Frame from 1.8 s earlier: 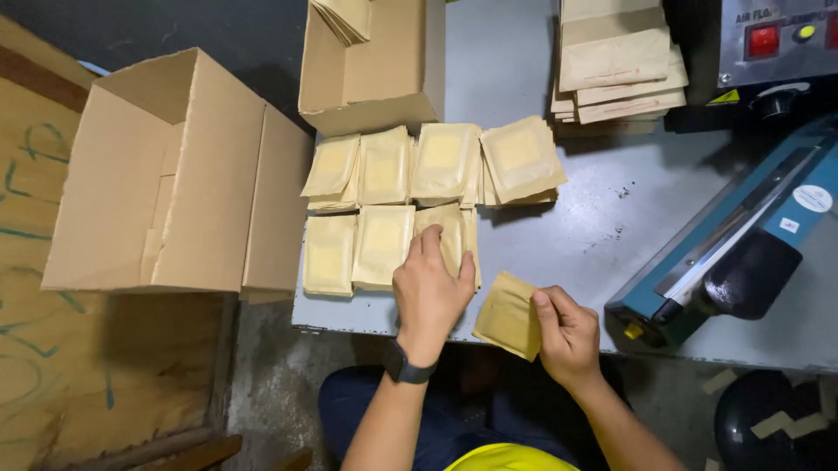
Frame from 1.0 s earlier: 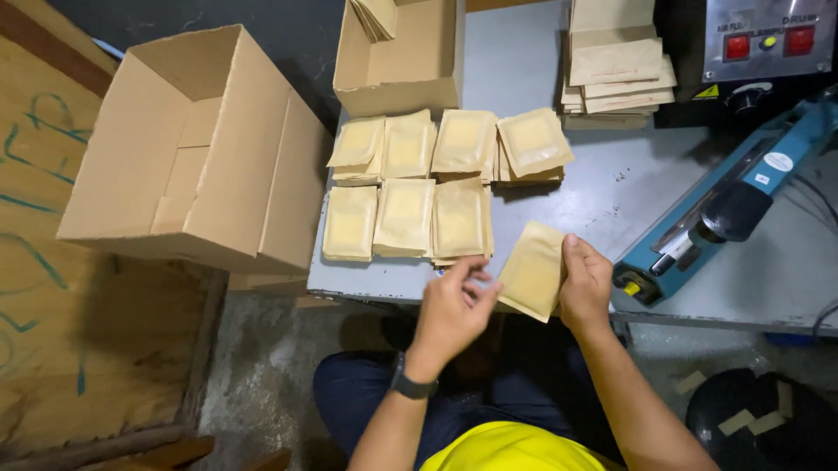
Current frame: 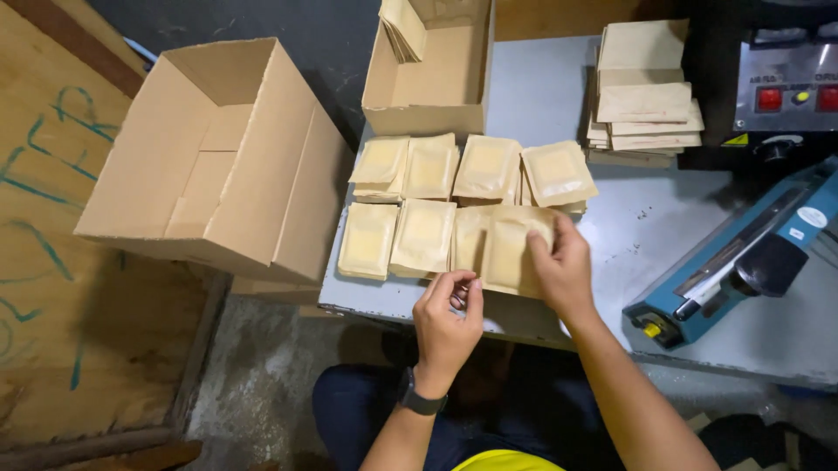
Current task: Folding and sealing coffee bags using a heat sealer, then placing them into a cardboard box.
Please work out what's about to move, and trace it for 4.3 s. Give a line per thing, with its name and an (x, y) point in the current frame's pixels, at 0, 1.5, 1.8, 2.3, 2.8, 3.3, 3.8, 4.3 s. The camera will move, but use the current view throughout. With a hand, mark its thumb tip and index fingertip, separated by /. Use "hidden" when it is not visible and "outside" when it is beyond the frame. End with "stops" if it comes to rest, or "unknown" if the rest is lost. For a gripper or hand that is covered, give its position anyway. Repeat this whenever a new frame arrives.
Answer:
kraft paper coffee pouch: (516, 250) (480, 259) stops
left hand: (474, 281)/(474, 278) (419, 154)/(413, 147) (393, 44)/(394, 36) (390, 19)/(393, 2) (396, 15)/(392, 6) (392, 22)/(391, 10) (391, 6)/(396, 1) (398, 13)/(401, 11)
right hand: (536, 236)/(540, 218) (449, 122)/(451, 103) (453, 114)/(449, 113) (453, 108)/(444, 110) (449, 109)/(442, 110) (449, 109)/(440, 109) (450, 103)/(441, 104) (448, 109)/(441, 108)

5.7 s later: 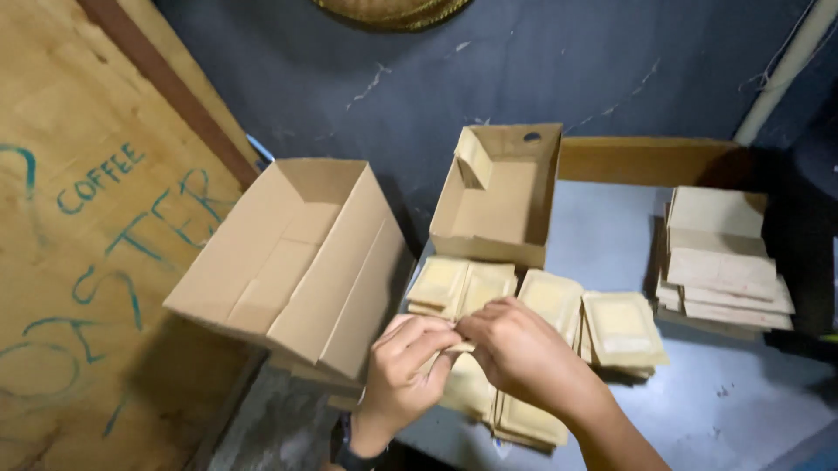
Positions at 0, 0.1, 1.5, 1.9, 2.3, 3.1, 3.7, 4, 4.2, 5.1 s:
kraft paper coffee pouch: (458, 347) (447, 388) outside outside (632, 434) (778, 417) (791, 424) (788, 423) (784, 421) (791, 426)
left hand: (454, 340)/(457, 341) (445, 386)/(447, 389) outside outside (595, 439)/(589, 422) (752, 405)/(737, 386) (779, 416)/(760, 395) (775, 416)/(755, 392) (772, 417)/(749, 391) (778, 422)/(756, 394)
right hand: (475, 344)/(473, 351) (460, 382)/(468, 392) outside outside outside outside outside outside outside outside

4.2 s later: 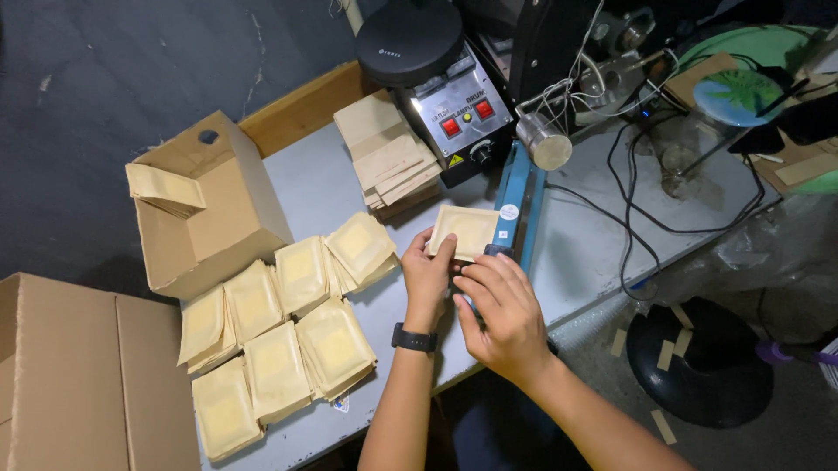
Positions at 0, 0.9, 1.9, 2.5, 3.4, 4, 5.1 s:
left hand: (452, 237)/(441, 229) (455, 238)/(445, 228) (455, 209)/(457, 214) (451, 219)/(450, 220) stops
right hand: (452, 293)/(454, 279) (444, 294)/(471, 306) (437, 292)/(462, 306) stops

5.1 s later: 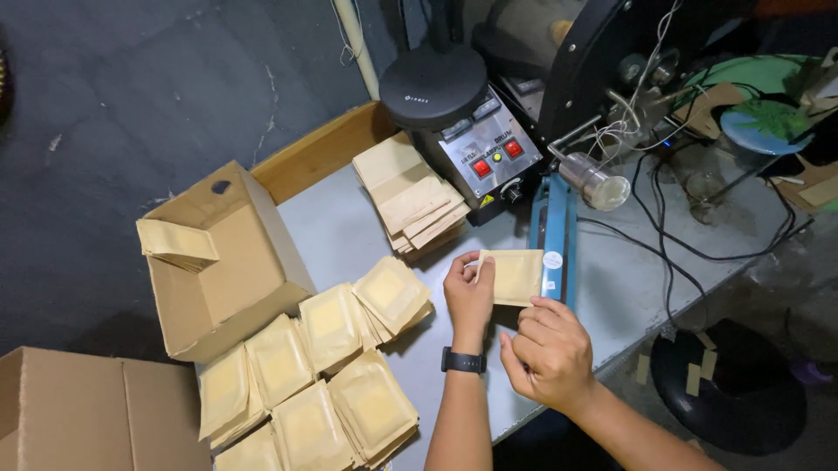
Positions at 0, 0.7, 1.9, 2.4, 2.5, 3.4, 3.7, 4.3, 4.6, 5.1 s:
kraft paper coffee pouch: (511, 276) (511, 276) (509, 276) (508, 275) (504, 276) (524, 264) (515, 261) stops
left hand: (488, 260)/(485, 258) (492, 261)/(486, 258) (494, 275)/(485, 252) (488, 281)/(479, 246) (482, 281)/(478, 247) (513, 286)/(502, 264) (508, 275)/(498, 260) (507, 277)/(497, 264) (506, 277)/(497, 265) (503, 272)/(494, 263)

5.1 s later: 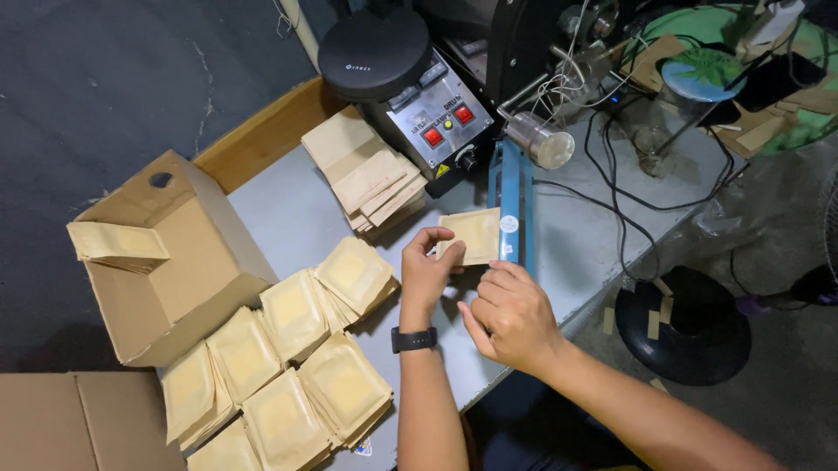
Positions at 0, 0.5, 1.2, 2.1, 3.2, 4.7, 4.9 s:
kraft paper coffee pouch: (471, 237) (476, 238) (474, 238) (474, 233) (401, 377) (403, 386) (428, 361)
left hand: (461, 244)/(452, 236) (462, 244)/(457, 244) (463, 246)/(458, 248) (456, 235)/(447, 230) (372, 438)/(350, 431) (332, 430)/(332, 447) (365, 434)/(365, 445)
right hand: (461, 302)/(483, 317) (463, 301)/(483, 318) (465, 299)/(481, 319) (466, 302)/(482, 317) (417, 402)/(409, 393) (376, 390)/(370, 387) (394, 358)/(391, 366)

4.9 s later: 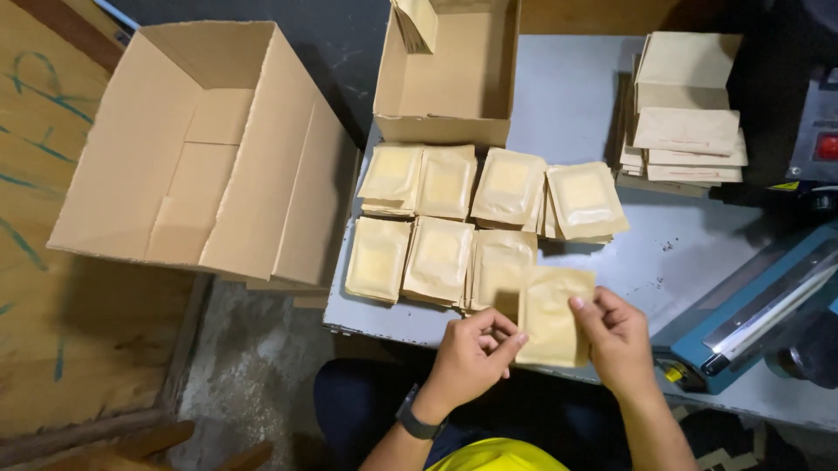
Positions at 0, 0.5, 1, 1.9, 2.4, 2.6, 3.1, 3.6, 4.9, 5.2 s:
kraft paper coffee pouch: (555, 317) (512, 277) (500, 271) (499, 258) stops
kraft paper coffee pouch: (418, 18) (418, 18) (418, 18) (418, 18) outside outside (467, 69) (469, 185) (635, 304) (629, 275)
left hand: (524, 337)/(513, 342) (444, 291)/(442, 292) (434, 265)/(432, 269) (403, 22)/(402, 8) outside/(409, 6) outside (452, 61)/(457, 58) (453, 162)/(454, 161) (648, 276)/(628, 249) (646, 271)/(631, 237)
right hand: (576, 302)/(563, 304) (533, 265)/(540, 248) (518, 244)/(538, 226) (474, 119)/(471, 122) (474, 120)/(472, 125) (474, 121)/(471, 127) (490, 88)/(522, 23) (498, 175)/(515, 189) (696, 331)/(661, 308) (707, 380)/(711, 361)

